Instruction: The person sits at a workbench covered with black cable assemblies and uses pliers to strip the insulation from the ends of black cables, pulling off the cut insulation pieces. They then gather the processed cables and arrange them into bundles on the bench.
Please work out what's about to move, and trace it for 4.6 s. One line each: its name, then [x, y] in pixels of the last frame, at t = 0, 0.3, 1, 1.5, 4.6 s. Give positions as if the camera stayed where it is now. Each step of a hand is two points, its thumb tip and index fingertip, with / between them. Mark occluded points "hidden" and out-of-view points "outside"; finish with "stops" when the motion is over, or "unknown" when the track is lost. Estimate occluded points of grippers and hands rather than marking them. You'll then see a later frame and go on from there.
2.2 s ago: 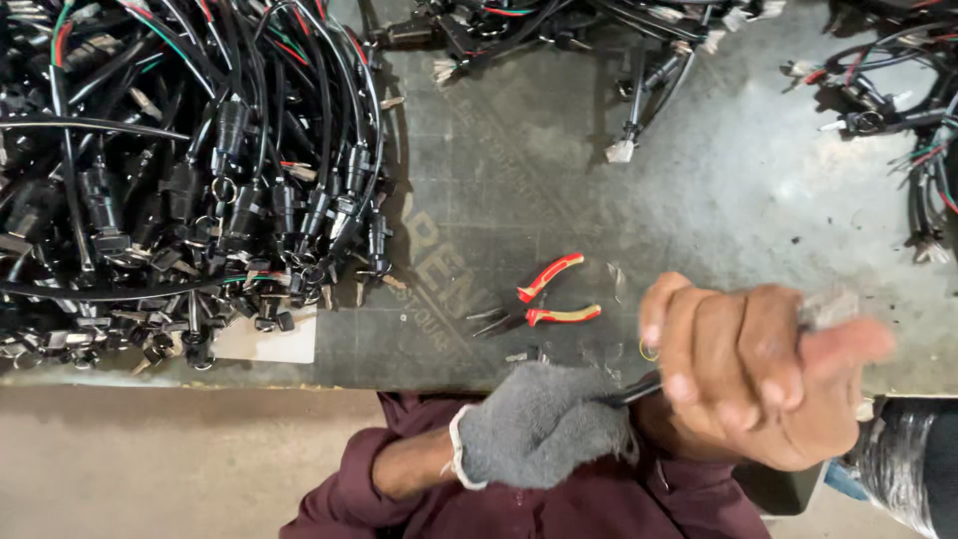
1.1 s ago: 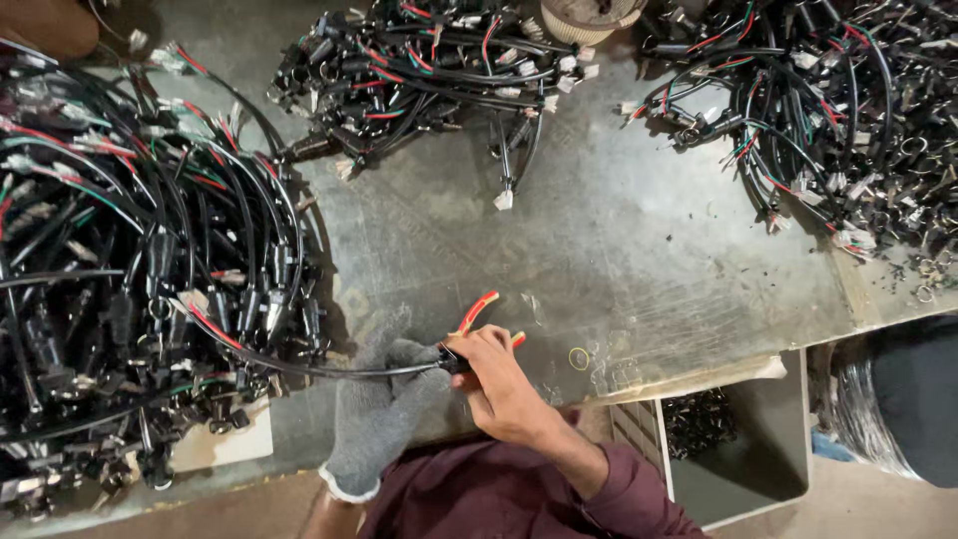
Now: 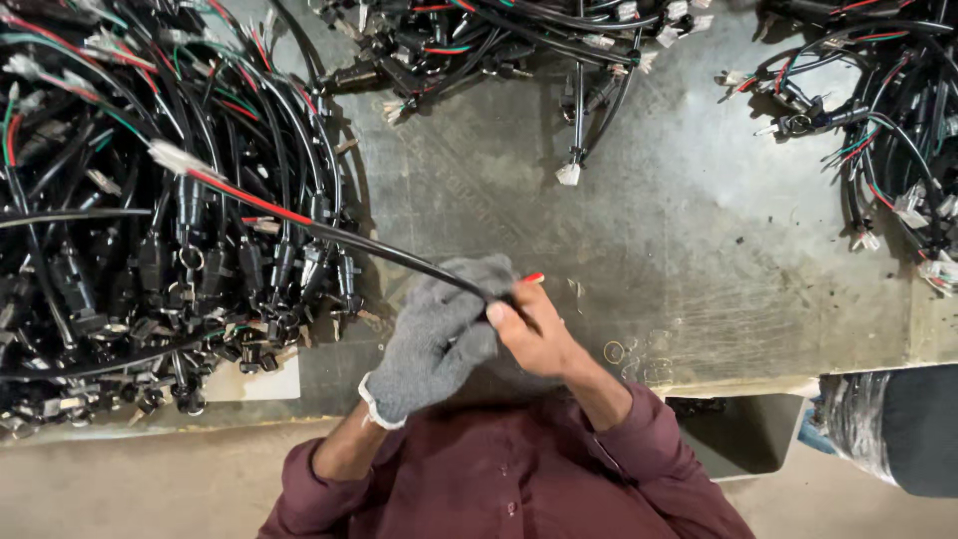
red and yellow pliers: [525, 287] [525, 287] [509, 330] [494, 298] [505, 257]
long black cable assembly: [356, 241] [336, 342] [395, 186] [515, 213] hidden
left hand: [493, 333]/[498, 279] [486, 375]/[490, 351] [406, 283]/[420, 268] [438, 307]/[444, 260] [470, 212]/[449, 166]
right hand: [494, 311]/[496, 319] [506, 354]/[464, 311] [512, 348]/[510, 306] [481, 290]/[485, 270] outside

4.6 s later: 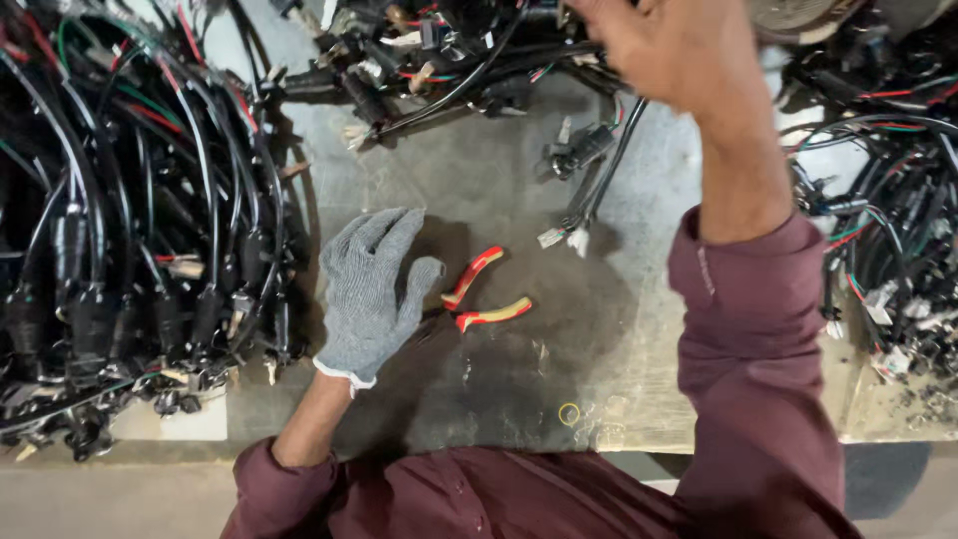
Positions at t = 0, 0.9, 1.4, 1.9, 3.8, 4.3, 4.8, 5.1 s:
left hand: [434, 268]/[415, 214] [440, 188]/[460, 180] [438, 209]/[449, 204] [440, 216]/[454, 209] [471, 228]/[490, 215] stops
right hand: [574, 3]/[589, 24] [582, 127]/[580, 120] unknown

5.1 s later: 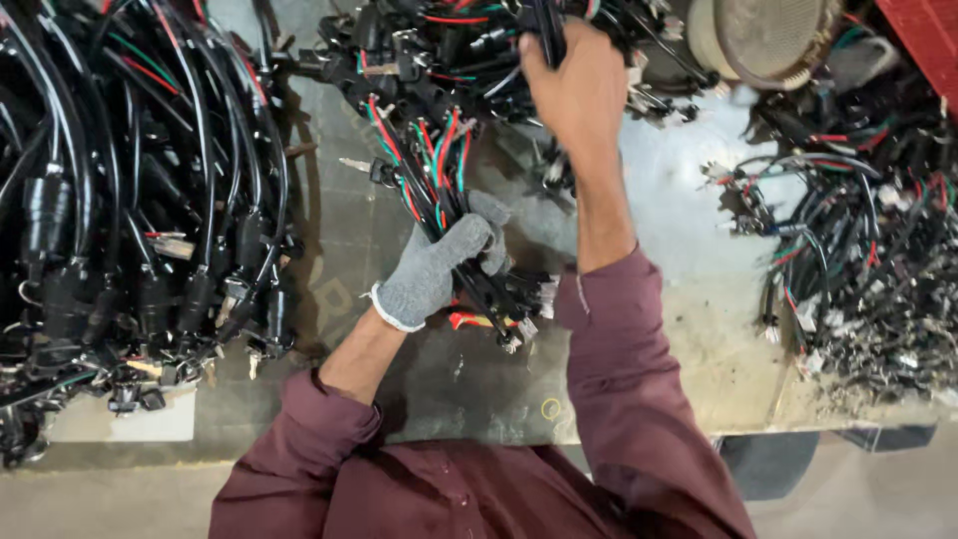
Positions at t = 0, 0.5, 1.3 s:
red and yellow pliers: [465, 317] [465, 317] [528, 339]
bundle of black key-switch cables: [445, 222] [431, 234] [528, 168]
left hand: [482, 228]/[497, 217] [473, 233]/[487, 230] [515, 375]/[540, 311]
right hand: [526, 34]/[560, 47] [645, 40]/outside [566, 236]/[581, 178]

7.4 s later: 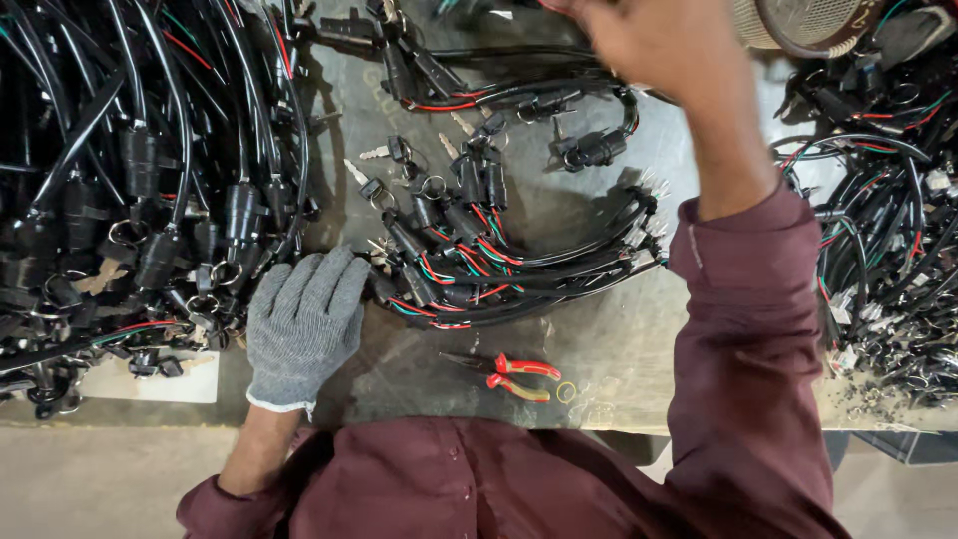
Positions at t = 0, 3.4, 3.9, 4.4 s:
small bunch of black key-switch cables: [479, 75] hidden [415, 80] [367, 99]

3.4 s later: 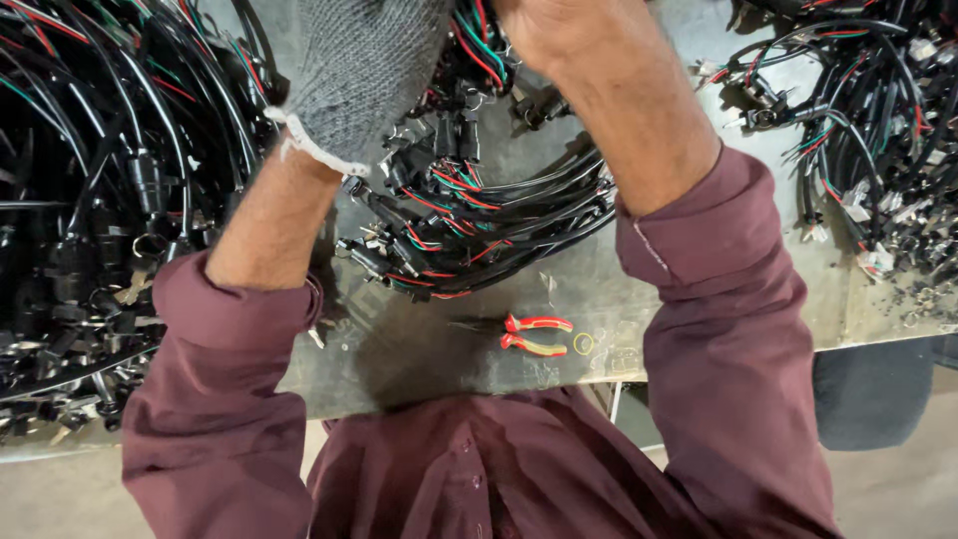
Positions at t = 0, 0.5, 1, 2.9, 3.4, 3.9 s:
small bunch of black key-switch cables: hidden [356, 56] [307, 69] hidden hidden hidden
black key switch with short cable: [542, 105] [542, 105] [542, 105] [542, 105] [542, 105] [667, 49]

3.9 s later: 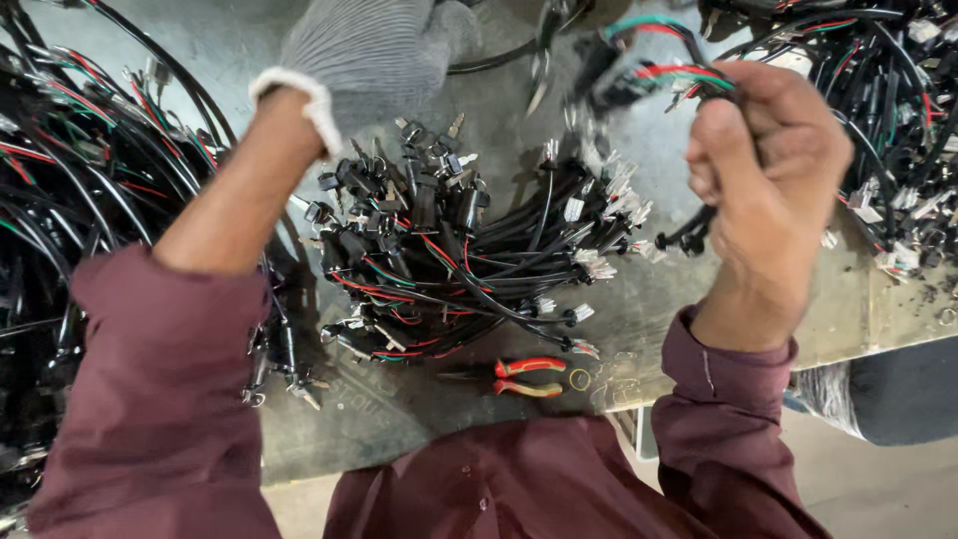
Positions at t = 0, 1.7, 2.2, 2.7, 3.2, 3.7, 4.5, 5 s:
bundle of black key-switch cables: [464, 255] [452, 180] [450, 214] stops
long black cable assembly: hidden hidden [464, 502] [443, 440] [342, 529] outside [345, 462] [296, 433]

